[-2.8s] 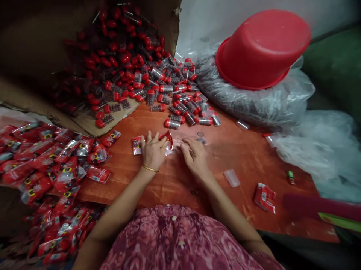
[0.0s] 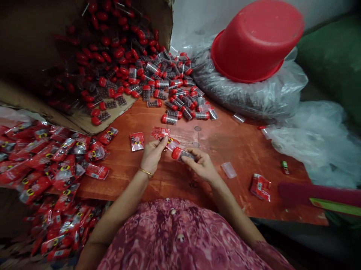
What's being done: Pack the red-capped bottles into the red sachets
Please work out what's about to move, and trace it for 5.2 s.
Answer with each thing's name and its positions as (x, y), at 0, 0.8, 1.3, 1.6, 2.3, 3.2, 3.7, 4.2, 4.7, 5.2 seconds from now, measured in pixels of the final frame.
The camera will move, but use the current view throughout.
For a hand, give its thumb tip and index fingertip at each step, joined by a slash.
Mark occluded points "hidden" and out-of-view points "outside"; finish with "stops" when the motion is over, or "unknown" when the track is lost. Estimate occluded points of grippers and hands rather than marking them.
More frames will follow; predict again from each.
red-capped clear bottle: (183, 154) (182, 150) (172, 143) hidden hidden hidden hidden hidden hidden hidden
red printed sachet: (171, 144) (170, 141) (168, 139) (124, 138) (120, 142) stops
red-capped clear bottle: (169, 119) (169, 119) (169, 119) (169, 119) (184, 139) (185, 136) stops
red printed sachet: hidden hidden hidden (161, 138) (161, 138) (173, 139) (172, 145) (173, 153) (174, 151) (166, 142)
left hand: (170, 136)/(169, 147) (179, 146)/(175, 145) (176, 143)/(174, 144) (125, 135)/(127, 136) (163, 134)/(163, 132) (174, 141)/(174, 145) (174, 141)/(174, 150) (173, 147)/(173, 151) (172, 152)/(172, 154) (170, 143)/(169, 147)
right hand: (181, 157)/(181, 157) (179, 151)/(179, 149) (176, 150)/(178, 149) (159, 128)/(161, 124) (184, 142)/(184, 135) (180, 140)/(176, 143) (178, 146)/(171, 146) (177, 149)/(173, 137) (178, 149)/(176, 148) (175, 143)/(171, 147)

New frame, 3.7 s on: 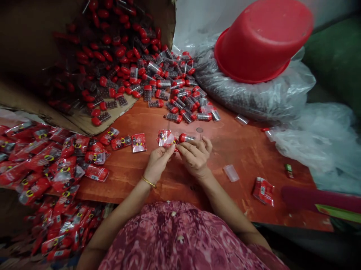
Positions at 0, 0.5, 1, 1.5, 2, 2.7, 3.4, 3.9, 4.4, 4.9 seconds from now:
red-capped clear bottle: (188, 139) (188, 139) (188, 139) (188, 139) (190, 145) (179, 155) (182, 145) (181, 146) (179, 160) (178, 161)
red printed sachet: (174, 148) (175, 156) (175, 153) (167, 144) (162, 142) (164, 142) (172, 146) (169, 146) stops
left hand: (176, 144)/(176, 153) (175, 150)/(174, 153) (173, 154)/(173, 157) (172, 146)/(171, 149) (165, 139)/(164, 145) (173, 145)/(172, 146) (178, 151)/(175, 150) (170, 143)/(166, 150) stops
right hand: (180, 149)/(173, 148) (179, 152)/(175, 139) (180, 152)/(178, 150) (177, 145)/(172, 149) (187, 149)/(190, 142) (178, 160)/(180, 149) (180, 148)/(183, 145) (178, 151)/(185, 144) (179, 167)/(180, 156) (178, 167)/(179, 156)

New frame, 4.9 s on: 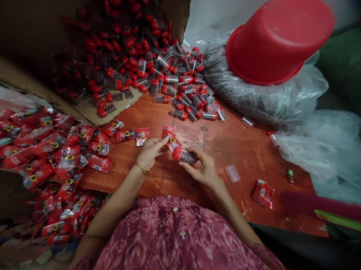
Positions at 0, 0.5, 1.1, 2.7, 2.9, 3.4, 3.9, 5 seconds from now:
red-capped clear bottle: (184, 156) (183, 150) (174, 143) hidden hidden hidden hidden hidden
red-capped clear bottle: (179, 114) (179, 114) (179, 114) (179, 114) (176, 113) (185, 120) stops
red printed sachet: (142, 137) (142, 137) (142, 137) hidden (142, 136) (130, 134) stops
left hand: (173, 137)/(171, 142) (182, 144)/(176, 141) (176, 145)/(177, 143) (85, 170)/(78, 152) (149, 141)/(151, 128) (165, 136)/(165, 127) (165, 131)/(165, 127) (159, 131)/(153, 125)
right hand: (181, 162)/(183, 152) (178, 155)/(183, 145) (175, 150)/(179, 143) (115, 134)/(118, 131) (170, 115)/(171, 111) (176, 133)/(175, 127) (173, 131)/(171, 130) (181, 129)/(181, 138)

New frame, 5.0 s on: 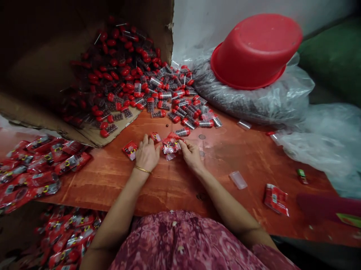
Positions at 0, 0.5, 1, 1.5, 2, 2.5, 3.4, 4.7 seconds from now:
red-capped clear bottle: (182, 133) (182, 133) (191, 138) (196, 152) (185, 160) (182, 155) (174, 151) hidden
red printed sachet: (172, 143) (167, 141) (167, 144) (168, 148) (170, 151) (168, 144) (162, 145) (73, 181)
left hand: (158, 145)/(152, 139) (166, 141)/(167, 145) (164, 138)/(163, 144) (165, 143)/(164, 149) (171, 147)/(171, 149) (178, 148)/(174, 146) (173, 146)/(175, 148) (172, 146)/(173, 143)
right hand: (178, 141)/(179, 150) (170, 143)/(170, 151) (187, 146)/(184, 142) (192, 156)/(193, 151) (183, 166)/(182, 162) (176, 158)/(176, 153) (174, 155)/(176, 151) (197, 151)/(196, 142)

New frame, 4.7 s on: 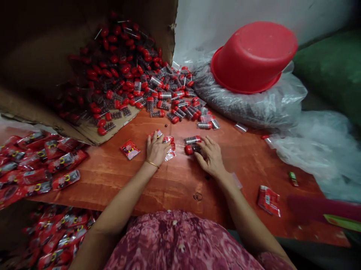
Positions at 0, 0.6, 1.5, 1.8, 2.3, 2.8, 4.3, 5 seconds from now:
red-capped clear bottle: (193, 149) (196, 149) (196, 149) (197, 148) (194, 152) (195, 159) (178, 155) (175, 154)
red printed sachet: (169, 145) (169, 138) (176, 152) (174, 152) (169, 151) (169, 148) (164, 150) (165, 149)
left hand: (171, 146)/(172, 143) (169, 143)/(166, 136) (177, 146)/(173, 152) (174, 150)/(175, 155) (172, 151)/(168, 155) (171, 149)/(168, 155) (175, 153)/(171, 151) (176, 152)/(174, 151)
right hand: (196, 152)/(195, 143) (173, 142)/(172, 150) (199, 153)/(195, 148) (176, 154)/(175, 158) (194, 156)/(194, 147) (194, 163)/(191, 154) (178, 160)/(175, 151) (174, 159)/(173, 149)

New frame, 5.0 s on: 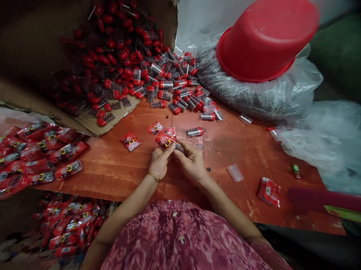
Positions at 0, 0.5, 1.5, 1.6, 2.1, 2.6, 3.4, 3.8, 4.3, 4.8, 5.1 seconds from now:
red printed sachet: (166, 140) (135, 143) (86, 156) stops
red-capped clear bottle: (195, 132) (195, 132) (195, 132) (195, 132) (195, 132) (195, 150) (185, 145) (175, 140) (170, 140) stops
red printed sachet: hidden (169, 138) (169, 135) (169, 133) (172, 139) (173, 140) (171, 136) (162, 133) (161, 130) (157, 133) (156, 132)
left hand: (177, 143)/(175, 143) (142, 142)/(145, 144) (169, 138)/(171, 134) (170, 138)/(172, 133) (176, 140)/(172, 144) (173, 137)/(170, 141) (181, 142)/(176, 140) (175, 136)/(174, 138) (171, 136)/(173, 137) (171, 136)/(175, 139) (166, 136)/(173, 139)
right hand: (175, 150)/(174, 141) (177, 139)/(178, 134) (174, 137)/(173, 139) (173, 135)/(169, 141) (180, 140)/(178, 145) (195, 150)/(194, 151) (183, 145)/(183, 145) (175, 143)/(175, 143) (170, 144)/(172, 144) (170, 142)/(170, 141) (168, 143)/(169, 141)

